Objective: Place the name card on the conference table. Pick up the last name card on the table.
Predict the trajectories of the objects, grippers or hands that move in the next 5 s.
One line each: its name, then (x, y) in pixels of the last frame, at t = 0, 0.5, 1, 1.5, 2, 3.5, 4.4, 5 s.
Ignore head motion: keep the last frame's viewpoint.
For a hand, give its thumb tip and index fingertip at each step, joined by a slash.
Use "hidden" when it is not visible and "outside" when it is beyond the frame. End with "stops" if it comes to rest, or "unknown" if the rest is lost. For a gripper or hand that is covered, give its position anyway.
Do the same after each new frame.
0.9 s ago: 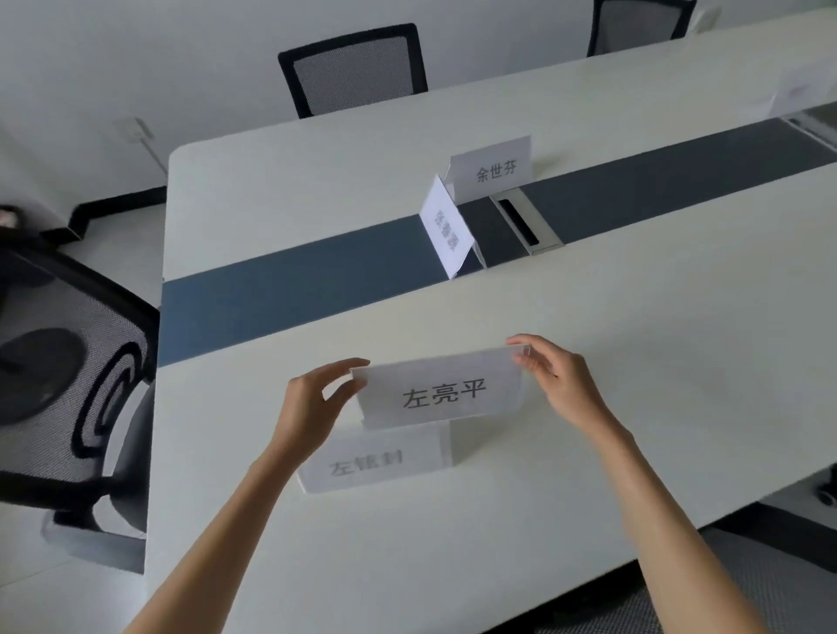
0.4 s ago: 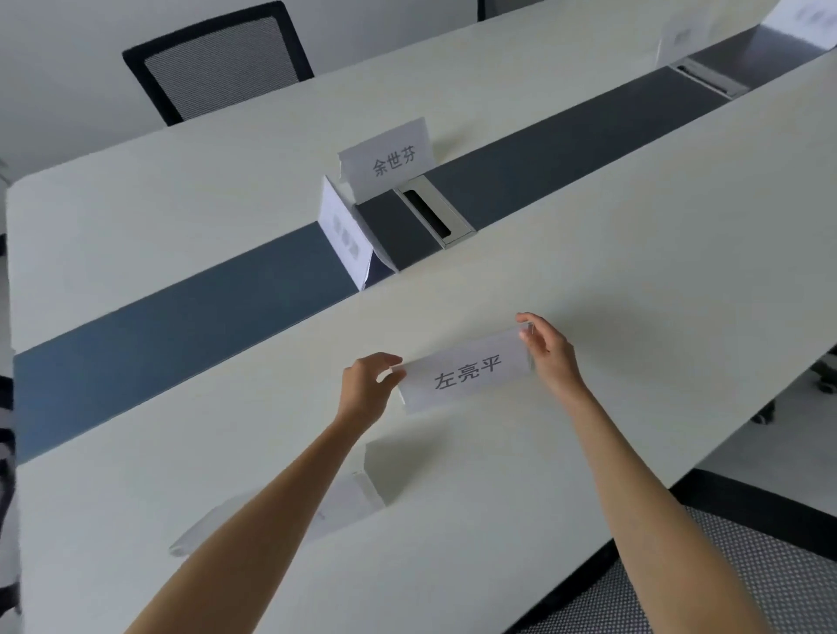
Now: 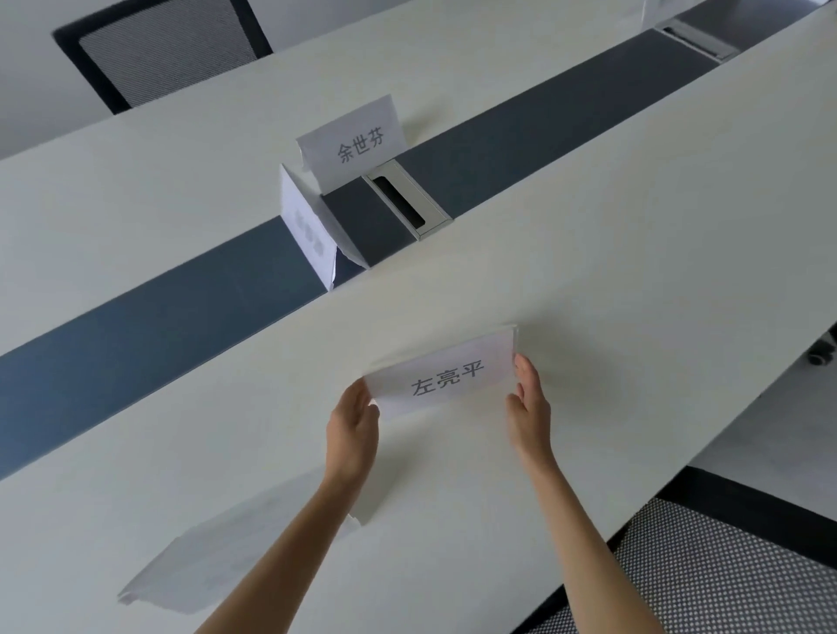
white name card reading 左亮平: (442, 374) (448, 273) (449, 249) (458, 241) stops
white name card reading 左铉封: (235, 546) (235, 546) (235, 546) (235, 546) (220, 595) outside outside outside
left hand: (369, 410)/(383, 378) (406, 310)/(388, 274) (414, 283)/(394, 252) (245, 419)/(272, 404) outside outside outside outside
right hand: (515, 402)/(516, 357) (511, 283)/(508, 243) (514, 263)/(509, 225) (367, 508)/(361, 426) (301, 596)/(319, 513) outside outside outside

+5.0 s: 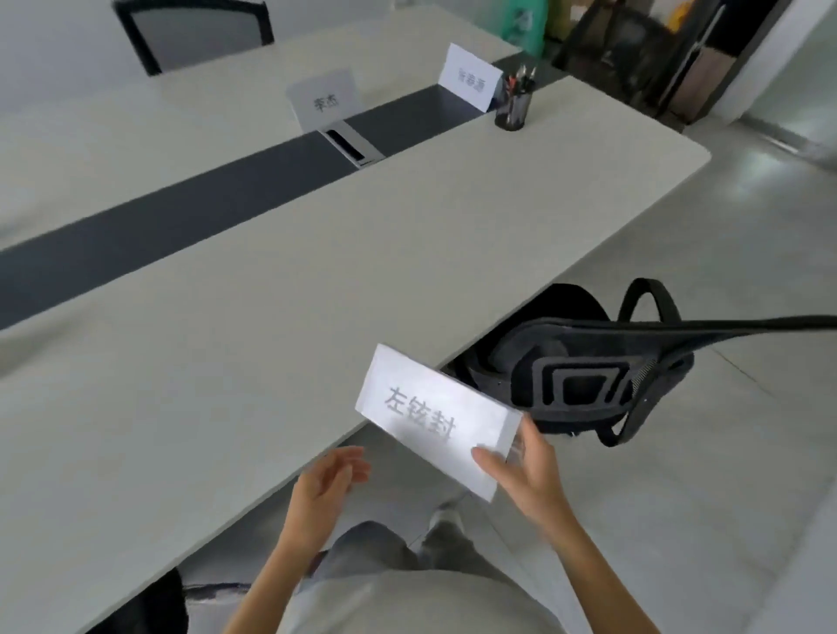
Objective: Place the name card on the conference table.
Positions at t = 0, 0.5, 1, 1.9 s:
white name card reading 左铉封: (433, 418) (346, 303) (382, 229) (386, 231)
left hand: (344, 467)/(366, 454) (261, 272)/(258, 265) (331, 195)/(331, 187) (365, 209)/(362, 194)
right hand: (471, 452)/(483, 418) (374, 260)/(373, 242) (414, 182)/(412, 160) (441, 183)/(436, 165)

